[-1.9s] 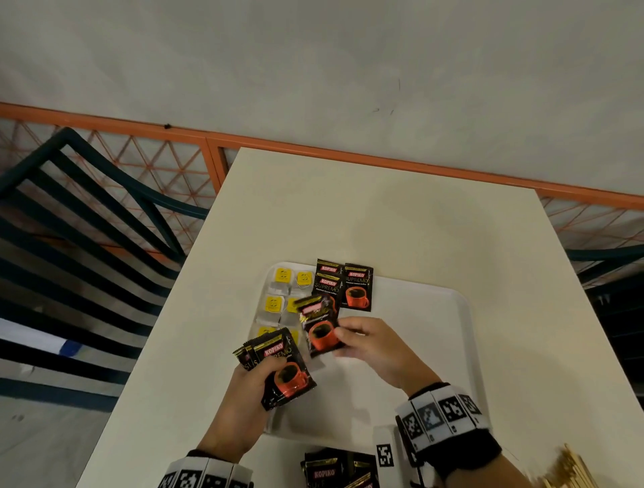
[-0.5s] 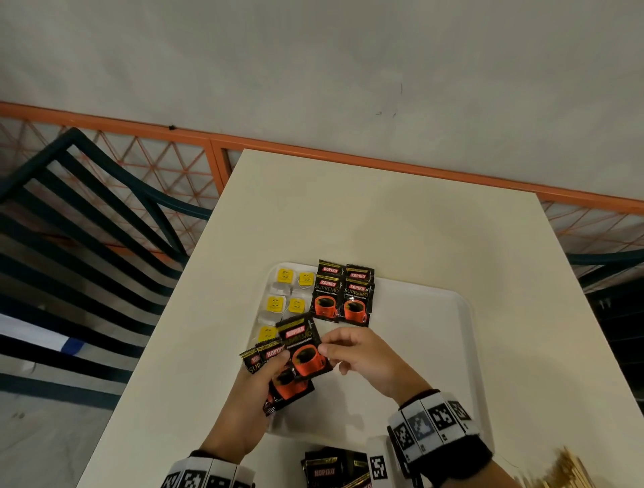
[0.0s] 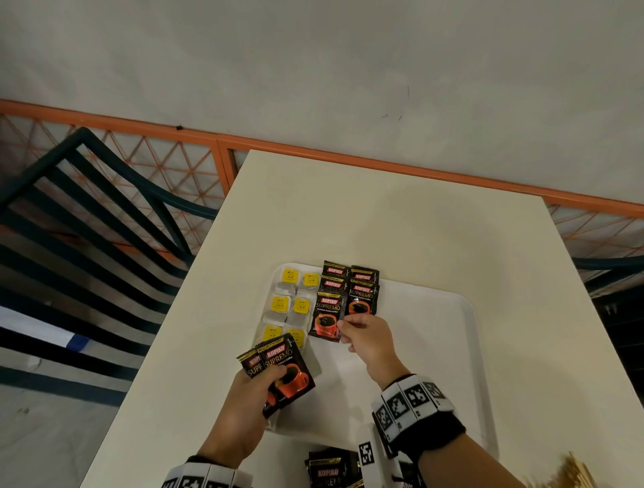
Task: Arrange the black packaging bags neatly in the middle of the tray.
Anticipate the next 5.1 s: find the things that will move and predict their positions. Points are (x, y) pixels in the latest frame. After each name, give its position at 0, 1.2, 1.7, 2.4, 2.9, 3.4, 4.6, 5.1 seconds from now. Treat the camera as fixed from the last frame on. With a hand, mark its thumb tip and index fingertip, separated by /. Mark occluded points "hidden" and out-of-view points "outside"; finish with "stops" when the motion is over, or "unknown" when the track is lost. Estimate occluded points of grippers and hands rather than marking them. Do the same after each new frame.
black coffee sachet: hidden (348, 328) (357, 321) stops
small bunch of black coffee sachets: (279, 373) (285, 374) (298, 369) (307, 360) (322, 329) (325, 333) stops
large bunch of black coffee sachets: (334, 470) (334, 470) (334, 470) (334, 470) (334, 470) (334, 470) outside outside
left hand: (286, 371)/(289, 359) (291, 368)/(305, 349) (303, 370)/(303, 348) (302, 365)/(313, 349) outside/(332, 461) outside/(325, 465) outside/(339, 464) outside/(347, 462)
right hand: (340, 319)/(341, 317) (359, 337)/(359, 335) (367, 327)/(374, 326) (317, 362)/(317, 362) (329, 332)/(337, 330) (337, 367)/(345, 368) outside/(410, 440) outside/(359, 454)

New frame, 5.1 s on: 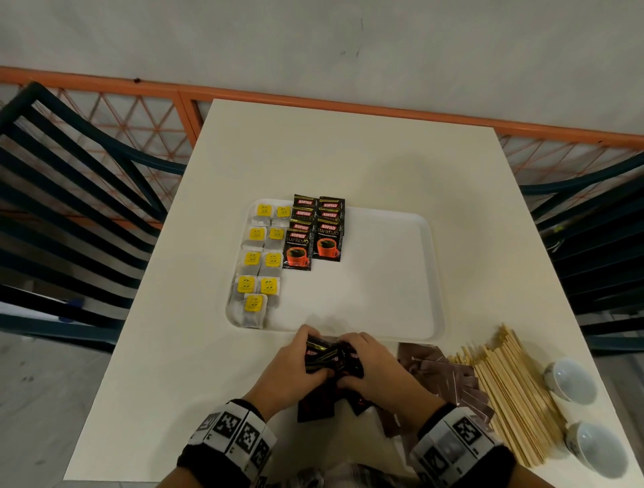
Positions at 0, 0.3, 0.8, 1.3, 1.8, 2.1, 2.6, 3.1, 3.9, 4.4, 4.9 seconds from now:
large bunch of black coffee sachets: (331, 370) (321, 338) (305, 327) (271, 314) (277, 317) (276, 304) (277, 299) (277, 311) (273, 314) (283, 312) (279, 318)
black coffee sachet: hidden (358, 381) (358, 381) (345, 383) (335, 319) (318, 277) hidden hidden hidden hidden hidden
left hand: (331, 366)/(322, 340) (322, 345)/(316, 312) (309, 324)/(311, 301) (278, 308)/(273, 287) (280, 311)/(281, 295) (293, 294)/(278, 268) (279, 281)/(277, 266) (278, 305)/(301, 277) (290, 276)/(300, 286) (299, 318)/(315, 306) (291, 322)/(306, 306)
right hand: (335, 379)/(333, 338) (328, 341)/(327, 312) (314, 318)/(309, 290) (348, 383)/(355, 359) (340, 313)/(327, 302) (319, 270)/(312, 266) (294, 280)/(303, 248) (257, 344)/(272, 272) (256, 308)/(263, 259) (271, 350)/(262, 266) (266, 369)/(254, 275)

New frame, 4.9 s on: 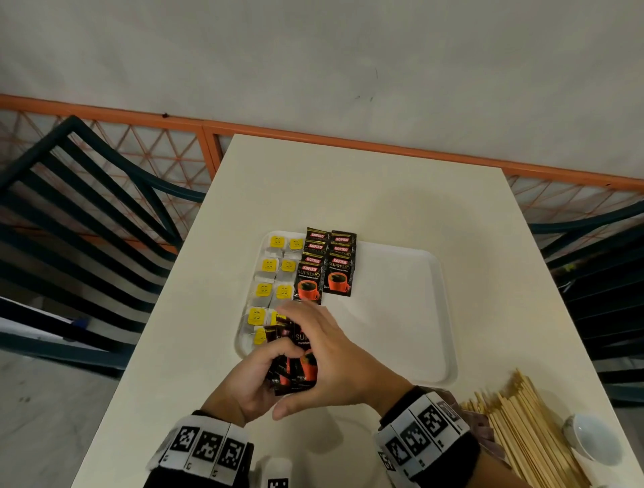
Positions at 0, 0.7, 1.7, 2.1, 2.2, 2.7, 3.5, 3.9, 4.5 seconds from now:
large bunch of black coffee sachets: (292, 357) (269, 343) (276, 338) (269, 337) (266, 340) (255, 348) (261, 346) (263, 356) (275, 356)
black coffee sachet: hidden (302, 316) (334, 279) (329, 269) stops
black coffee sachet: hidden hidden hidden (287, 311) (290, 313) (303, 293) (300, 291) (299, 280) (299, 280)
black coffee sachet: hidden hidden hidden hidden hidden hidden hidden (284, 326) (338, 303)
left hand: (304, 362)/(318, 345) (288, 335)/(289, 314) (286, 328)/(283, 310) (288, 324)/(290, 307) (286, 326)/(290, 310) (258, 335)/(270, 325) (267, 332)/(273, 322) (272, 329)/(284, 318) (277, 347)/(282, 332)
right hand: (276, 411)/(269, 311) (324, 328)/(320, 329) (351, 292)/(357, 291) (303, 326)/(299, 327) (303, 332)/(301, 329) (320, 308)/(321, 305) (318, 300)/(323, 302) (299, 339)/(296, 335) (349, 316)/(349, 318)

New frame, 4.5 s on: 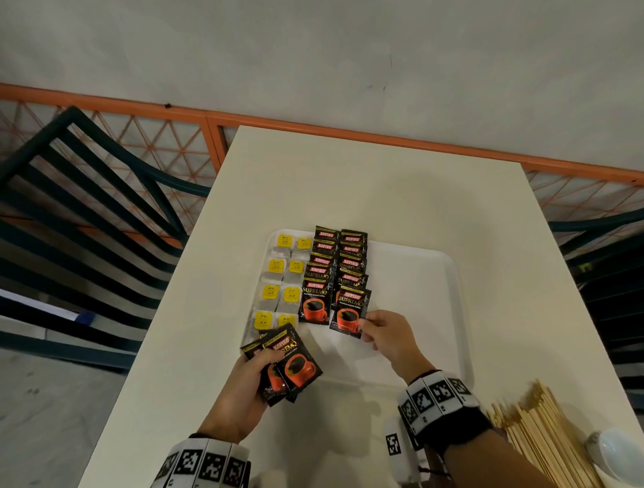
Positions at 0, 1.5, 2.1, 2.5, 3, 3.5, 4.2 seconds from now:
large bunch of black coffee sachets: (283, 364) (266, 368) (261, 369) (265, 369) (267, 375) (276, 368) (287, 365)
black coffee sachet: hidden (304, 341) (311, 323) (310, 323) (314, 318) stops
black coffee sachet: hidden hidden hidden hidden (288, 352) (340, 325) (346, 316)
left hand: (285, 355)/(290, 339) (273, 356)/(281, 338) (266, 359)/(273, 339) (272, 358)/(276, 342) (282, 351)/(288, 338) (279, 367)/(283, 344) (290, 363)/(287, 342)
right hand: (360, 321)/(359, 322) (320, 343)/(315, 340) (325, 329)/(329, 325) (323, 328)/(331, 323) (292, 358)/(296, 350) (353, 333)/(351, 327) (359, 322)/(366, 321)

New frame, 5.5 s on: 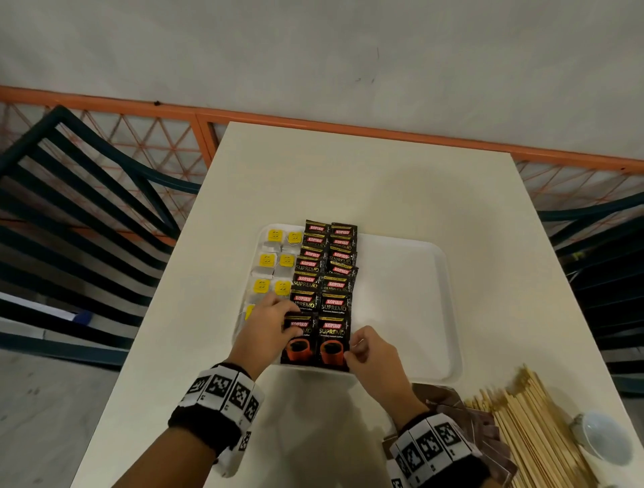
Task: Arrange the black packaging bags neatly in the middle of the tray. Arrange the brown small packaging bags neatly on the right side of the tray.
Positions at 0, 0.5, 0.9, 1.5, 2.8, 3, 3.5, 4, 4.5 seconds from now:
stack of brown sugar packets: (458, 413) (458, 413) (458, 413) outside (394, 454) (384, 449) (404, 468) outside outside
few brown sugar packets: hidden hidden hidden hidden (443, 410) (440, 413) (425, 414) (406, 399) hidden
left hand: (301, 325)/(298, 302) (306, 336)/(311, 309) (375, 410)/(383, 395) (431, 428)/(423, 390) (346, 371)/(349, 354) (340, 372)/(338, 355) (345, 379)/(349, 360) (401, 403)/(383, 368) (335, 408)/(327, 378)
right hand: (348, 352)/(351, 345) (350, 359)/(352, 357) (432, 417)/(433, 401) (451, 421)/(451, 400) outside/(429, 429) outside/(425, 424) (437, 426)/(429, 410) (392, 398)/(374, 370) (384, 349)/(378, 327)

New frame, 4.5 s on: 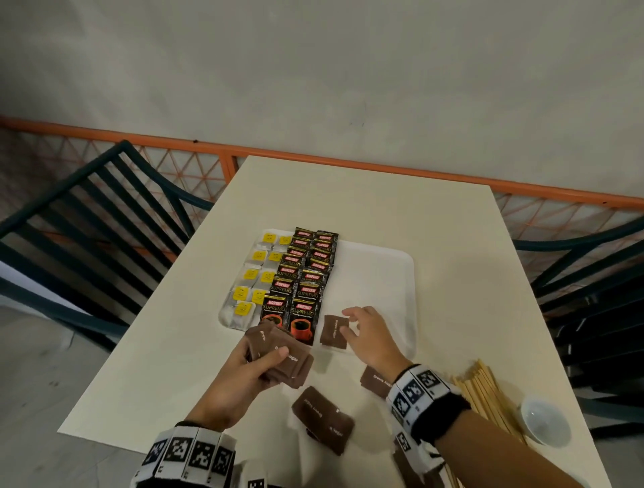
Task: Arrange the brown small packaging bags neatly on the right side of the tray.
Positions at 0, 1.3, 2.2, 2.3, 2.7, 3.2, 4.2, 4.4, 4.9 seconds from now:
stack of brown sugar packets: (280, 354) (215, 264) (250, 243) (252, 226) (260, 217) (262, 227) (263, 234) (265, 235) (272, 231)
brown sugar packet: (335, 331) (322, 278) (358, 247) (358, 243) (351, 244) (348, 240) stops
brown sugar packet: hidden hidden hidden hidden hidden hidden (331, 255) (350, 251) (348, 253)
left hand: (284, 352)/(283, 331) (249, 311)/(254, 289) (264, 296)/(263, 284) (269, 289)/(266, 280) (271, 272)/(270, 267) (275, 278)/(274, 267) (278, 285)/(279, 271) (277, 284)/(278, 270) (284, 283)/(284, 270)
right hand: (342, 324)/(341, 309) (324, 283)/(326, 280) (364, 247)/(366, 243) (364, 246)/(365, 242) (359, 246)/(364, 242) (354, 238)/(363, 235) (338, 259)/(339, 254) (357, 256)/(358, 252) (357, 257)/(360, 254)

